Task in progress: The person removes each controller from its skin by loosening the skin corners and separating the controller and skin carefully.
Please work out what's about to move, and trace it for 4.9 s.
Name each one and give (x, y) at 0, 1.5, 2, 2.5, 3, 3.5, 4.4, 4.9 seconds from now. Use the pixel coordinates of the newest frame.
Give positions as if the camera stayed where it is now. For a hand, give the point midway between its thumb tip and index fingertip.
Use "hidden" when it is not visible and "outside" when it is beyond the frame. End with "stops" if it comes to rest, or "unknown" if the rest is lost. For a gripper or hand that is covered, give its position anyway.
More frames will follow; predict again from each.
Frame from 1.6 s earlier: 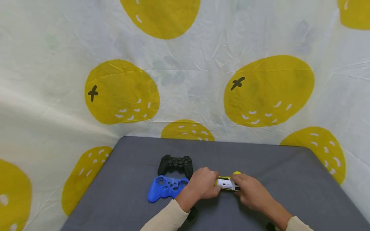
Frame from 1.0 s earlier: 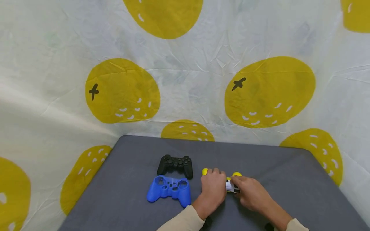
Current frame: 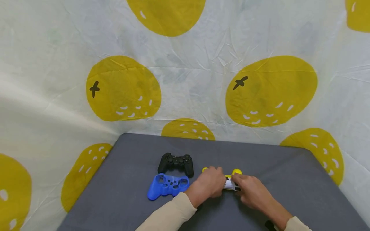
yellow silicone controller skin: (228, 176) (225, 177) (224, 176) (224, 184) stops
left hand: (224, 186) (223, 186) (215, 184) (211, 185) (214, 180) (217, 180) (212, 180) (210, 180)
right hand: (241, 190) (242, 187) (242, 185) (242, 184) (239, 186) stops

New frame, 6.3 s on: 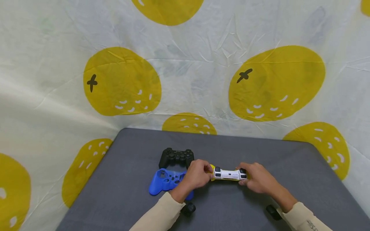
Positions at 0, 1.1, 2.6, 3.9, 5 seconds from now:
white game controller: (230, 175) (230, 175) (229, 171) (231, 153) (234, 146)
yellow silicone controller skin: (227, 180) (227, 181) (228, 177) (231, 158) (234, 150)
left hand: (216, 176) (216, 181) (216, 173) (222, 151) (220, 144)
right hand: (241, 179) (242, 179) (241, 175) (250, 159) (254, 150)

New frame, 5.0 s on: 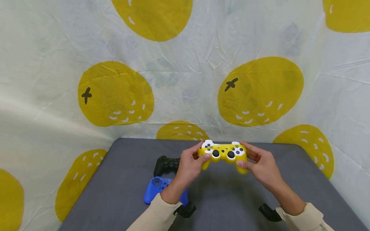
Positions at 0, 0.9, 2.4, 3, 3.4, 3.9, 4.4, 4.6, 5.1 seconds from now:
white game controller: (223, 149) (222, 155) (220, 163) stops
yellow silicone controller skin: (223, 153) (222, 158) (220, 167) stops
left hand: (210, 148) (212, 154) (211, 163) (210, 166) stops
right hand: (242, 152) (241, 159) (236, 167) (235, 169) (235, 170) (235, 170) (233, 171) (228, 169) (231, 167)

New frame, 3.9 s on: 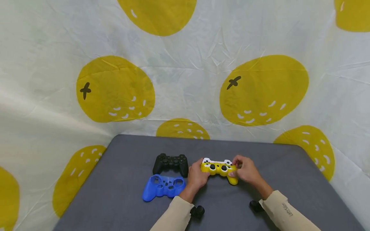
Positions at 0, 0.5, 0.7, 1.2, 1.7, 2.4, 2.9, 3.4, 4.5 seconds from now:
right hand: (235, 171) (233, 171) (229, 169) (231, 167) (232, 165) (232, 172) (229, 170) (218, 168) (218, 172)

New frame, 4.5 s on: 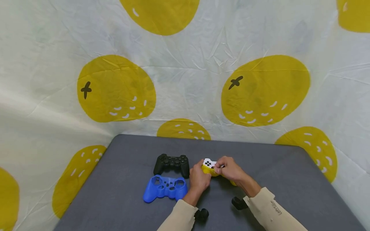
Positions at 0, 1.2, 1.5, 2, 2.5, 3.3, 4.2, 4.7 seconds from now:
white game controller: (212, 164) (219, 166) (218, 167) (222, 164) stops
yellow silicone controller skin: (214, 173) (220, 173) (220, 174) (223, 168) (225, 169) (224, 172) (224, 174) (224, 179)
left hand: (210, 167) (212, 173) (212, 174) (215, 170) (217, 172) (215, 173) (216, 174) (215, 179)
right hand: (220, 173) (237, 177) (237, 178) (239, 175) (243, 176) (241, 178) (242, 180) (242, 183)

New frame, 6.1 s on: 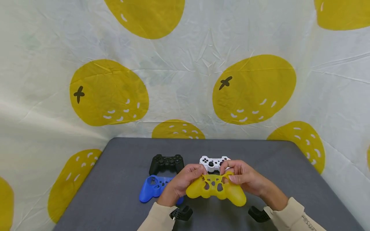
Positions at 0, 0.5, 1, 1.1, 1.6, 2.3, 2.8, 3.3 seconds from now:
yellow silicone controller skin: (216, 186) (216, 180) (214, 173) (216, 175) (217, 177) (220, 182) (221, 185) (221, 186)
left hand: (210, 174) (210, 177) (206, 168) (205, 168) (203, 174) (207, 179) (208, 181) (209, 184)
right hand: (228, 178) (227, 171) (229, 168) (231, 169) (235, 173) (238, 180) (239, 184) (240, 187)

